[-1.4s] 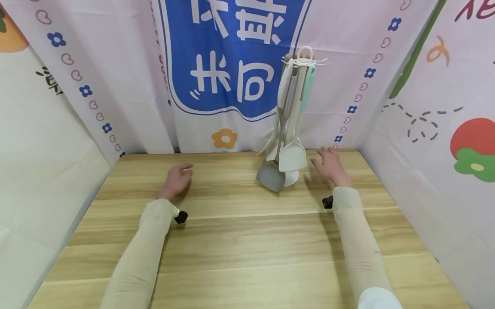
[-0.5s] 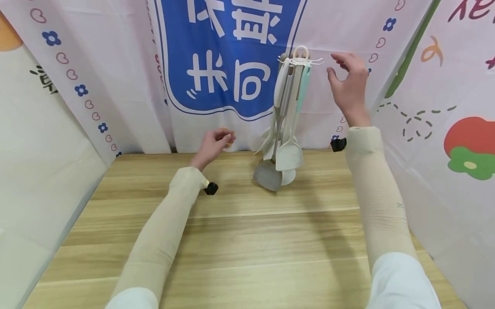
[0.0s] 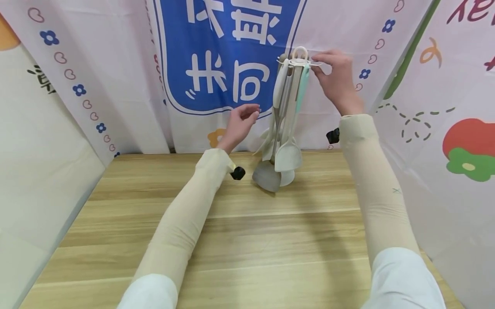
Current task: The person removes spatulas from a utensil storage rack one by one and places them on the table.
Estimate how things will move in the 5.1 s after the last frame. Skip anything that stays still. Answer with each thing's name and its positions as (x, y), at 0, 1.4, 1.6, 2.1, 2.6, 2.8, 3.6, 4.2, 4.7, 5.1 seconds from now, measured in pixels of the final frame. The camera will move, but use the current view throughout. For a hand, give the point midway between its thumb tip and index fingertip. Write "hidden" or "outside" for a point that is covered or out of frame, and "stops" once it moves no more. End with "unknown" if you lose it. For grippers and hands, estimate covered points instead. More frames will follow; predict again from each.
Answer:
white spatula with steel neck: (275, 120) (276, 117) (276, 116) (275, 116) (273, 114) (271, 114) (264, 119) (258, 126) (250, 127) (244, 127)
left hand: (252, 109) (271, 99) (271, 97) (270, 97) (267, 93) (264, 92) (255, 97) (249, 106) (242, 108) (235, 109)

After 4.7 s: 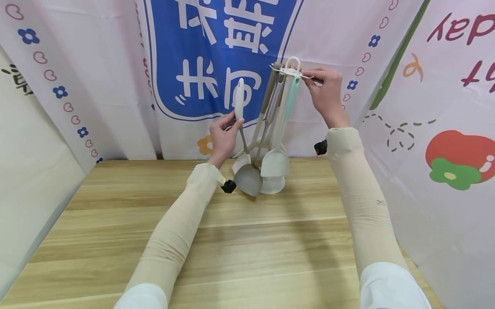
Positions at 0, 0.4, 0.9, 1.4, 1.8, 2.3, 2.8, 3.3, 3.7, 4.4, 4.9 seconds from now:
white spatula with steel neck: (242, 134) (236, 134) (227, 138) (223, 142) (221, 149) (219, 162) (220, 172) (222, 178) (224, 181) (227, 183) (227, 186)
left hand: (234, 114) (226, 115) (221, 118) (216, 118) (214, 120) (214, 129) (214, 138) (218, 145) (220, 148) (224, 150) (224, 155)

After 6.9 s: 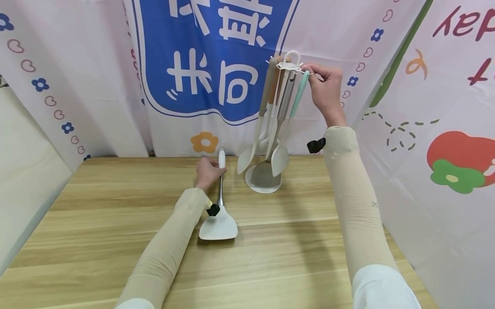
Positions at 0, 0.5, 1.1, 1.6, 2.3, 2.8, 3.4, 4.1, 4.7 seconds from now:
left hand: (216, 167) (217, 170) (215, 170) (214, 161) (229, 130) (244, 114) (257, 103) (262, 98) (261, 97)

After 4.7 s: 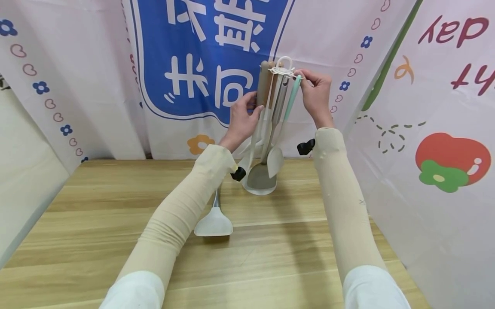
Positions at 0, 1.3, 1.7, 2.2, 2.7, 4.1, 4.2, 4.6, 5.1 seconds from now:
beige spatula with taupe handle: (257, 121) (232, 129) (226, 133) (220, 134) (211, 136) (189, 151) (189, 153) (185, 156) (180, 161)
left hand: (255, 100) (230, 104) (225, 107) (217, 107) (207, 108) (183, 118) (182, 119) (180, 120) (177, 124)

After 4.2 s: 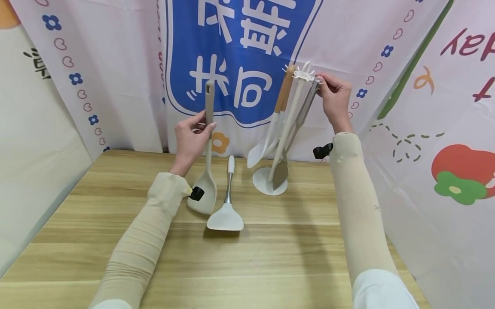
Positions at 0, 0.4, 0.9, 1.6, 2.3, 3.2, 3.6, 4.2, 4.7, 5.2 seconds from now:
beige spatula with taupe handle: (209, 149) (208, 151) (206, 155) (199, 162) (193, 166) (194, 177) (194, 178) (195, 180) (196, 182) (196, 186)
left hand: (205, 116) (203, 117) (199, 121) (192, 128) (187, 133) (189, 146) (189, 149) (190, 153) (191, 157) (191, 163)

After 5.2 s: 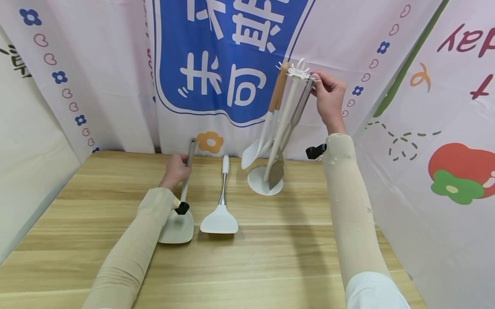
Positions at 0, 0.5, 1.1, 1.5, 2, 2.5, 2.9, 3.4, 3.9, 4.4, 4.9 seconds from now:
left hand: (184, 164) (183, 172) (184, 173) (183, 173) (182, 172) (181, 169) (192, 152) (224, 131) (250, 106) (263, 103) (272, 97)

